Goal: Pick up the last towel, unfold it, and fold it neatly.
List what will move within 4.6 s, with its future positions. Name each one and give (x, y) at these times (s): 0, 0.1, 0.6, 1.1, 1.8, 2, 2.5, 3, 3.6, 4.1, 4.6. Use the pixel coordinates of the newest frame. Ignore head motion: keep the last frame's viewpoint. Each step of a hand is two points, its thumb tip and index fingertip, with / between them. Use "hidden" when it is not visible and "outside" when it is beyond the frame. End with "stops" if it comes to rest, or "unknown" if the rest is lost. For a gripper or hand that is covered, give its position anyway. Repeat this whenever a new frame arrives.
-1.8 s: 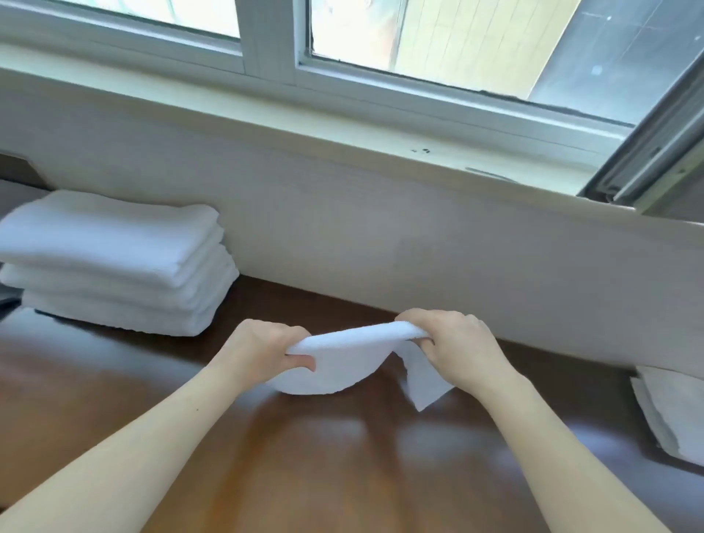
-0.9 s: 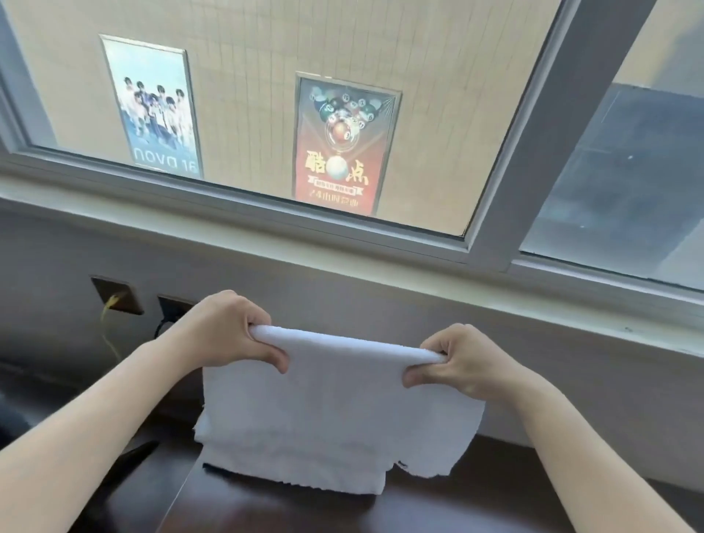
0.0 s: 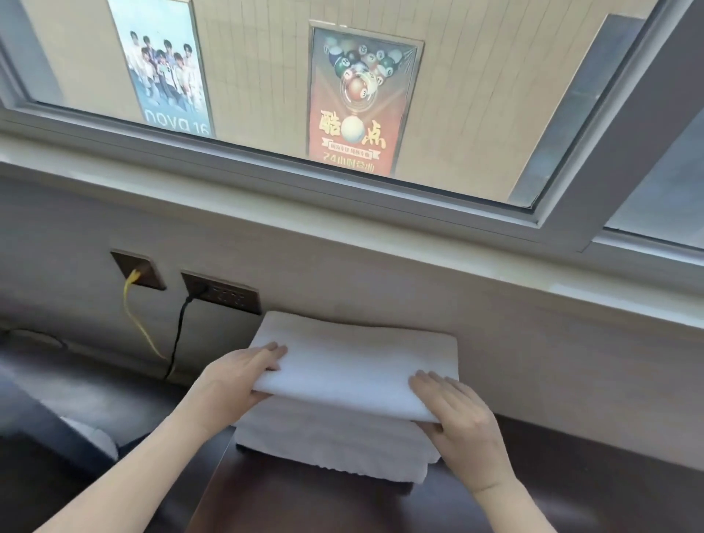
white folded towel: (354, 366) (354, 365) (356, 369) (354, 372) (347, 370) (347, 370) (340, 373) (348, 367) stops
left hand: (264, 410)/(283, 357) (260, 402)/(282, 360) (283, 402)/(284, 370) (328, 368)/(331, 335) (342, 370)/(344, 333) (380, 375)/(381, 335) (382, 388)/(383, 342) (383, 389)/(384, 347) (336, 356)/(327, 325) (313, 344)/(308, 321) (484, 430)/(463, 373)
right hand: (415, 410)/(416, 378) (427, 422)/(426, 375) (436, 421)/(430, 386) (427, 429)/(421, 374) (501, 399)/(471, 360) (426, 348)/(428, 324) (431, 344)/(432, 318) (382, 361)/(386, 342) (387, 370)/(399, 344) (399, 369)/(407, 345) (517, 434)/(530, 389)

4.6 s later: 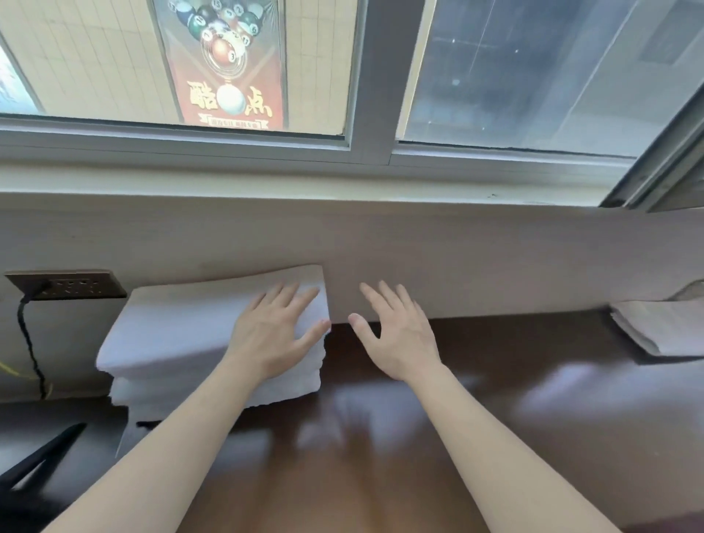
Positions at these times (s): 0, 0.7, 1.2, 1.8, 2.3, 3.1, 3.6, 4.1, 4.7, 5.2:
white folded towel with frayed edges: (665, 326) (665, 326) (665, 326) (665, 326) (665, 326) (673, 331) (694, 350) (696, 419) (526, 435) (358, 327)
left hand: (325, 318)/(315, 285) outside outside outside/(698, 348) (696, 362)/(674, 337) outside/(692, 337) outside outside (602, 475)/(557, 469) (367, 340)/(319, 341)
right hand: (355, 314)/(366, 281) outside outside outside outside/(695, 329) outside/(695, 329) outside outside (589, 399)/(574, 391) (416, 300)/(420, 288)

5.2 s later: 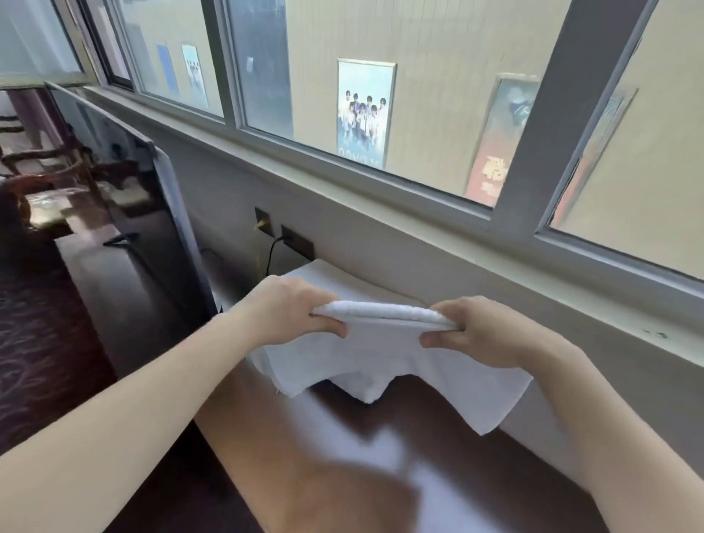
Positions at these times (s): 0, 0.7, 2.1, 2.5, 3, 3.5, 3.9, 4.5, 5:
white folded towel with frayed edges: (383, 341) (365, 237) (345, 288) (339, 281) (342, 288) (334, 286) (344, 298) stops
left hand: (351, 326)/(337, 316) (342, 214)/(338, 214) (289, 283)/(304, 275) (298, 280)/(322, 260) (335, 284)/(358, 275) (361, 291)/(379, 282) (344, 278)/(361, 273) (315, 246)/(306, 262) (317, 250)/(306, 260)
right hand: (420, 339)/(438, 338) (377, 231)/(397, 237) (358, 341)/(362, 301) (350, 312)/(363, 286) (372, 346)/(370, 298) (369, 276)/(383, 270) (381, 293)/(391, 287) (392, 291)/(418, 291) (398, 300)/(417, 300)

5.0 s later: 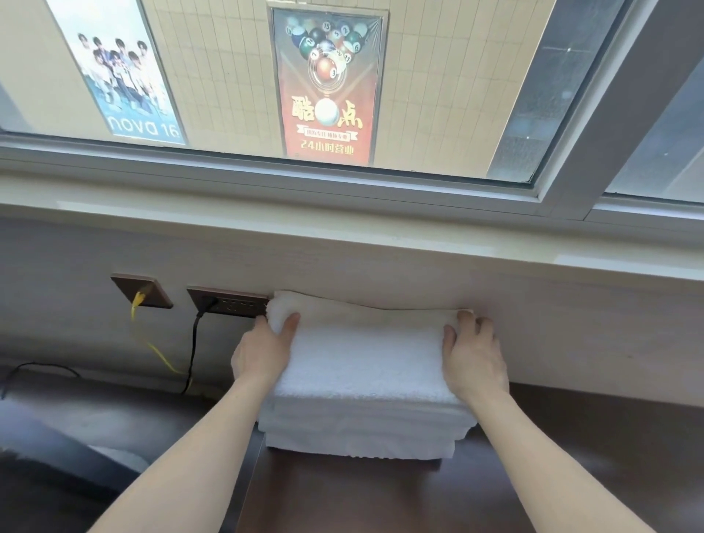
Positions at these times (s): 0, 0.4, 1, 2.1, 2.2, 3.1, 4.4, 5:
left hand: (294, 311)/(272, 328) (294, 307)/(272, 327) (317, 309)/(284, 286) (466, 356)/(452, 318) (463, 353)/(453, 318) (428, 355)/(423, 313) (309, 344)/(312, 325) (348, 376)/(337, 336)
right hand: (450, 332)/(463, 319) (445, 324)/(461, 315) (456, 328)/(479, 334) (471, 365)/(440, 371) (475, 364)/(443, 370) (424, 332)/(420, 316) (389, 349)/(403, 339) (390, 392)/(405, 342)

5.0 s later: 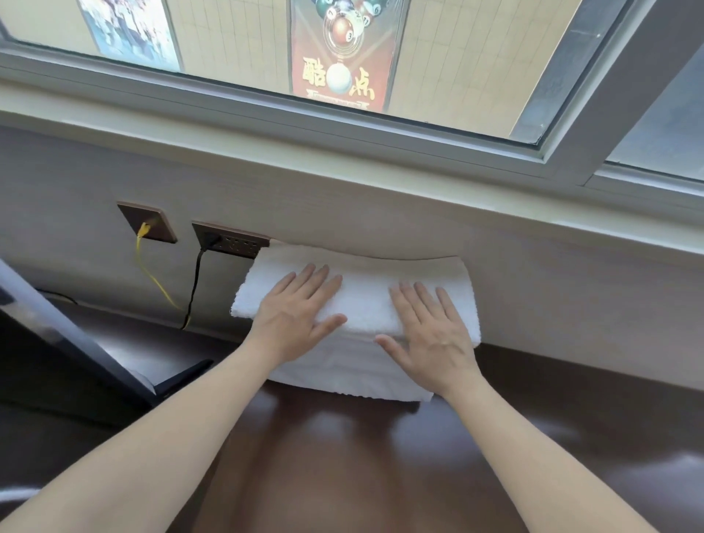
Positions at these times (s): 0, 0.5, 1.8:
left hand: (343, 310)/(335, 277) (328, 325)/(327, 288) (299, 335)/(305, 270)
right hand: (380, 328)/(399, 287) (401, 331)/(403, 299) (406, 354)/(430, 290)

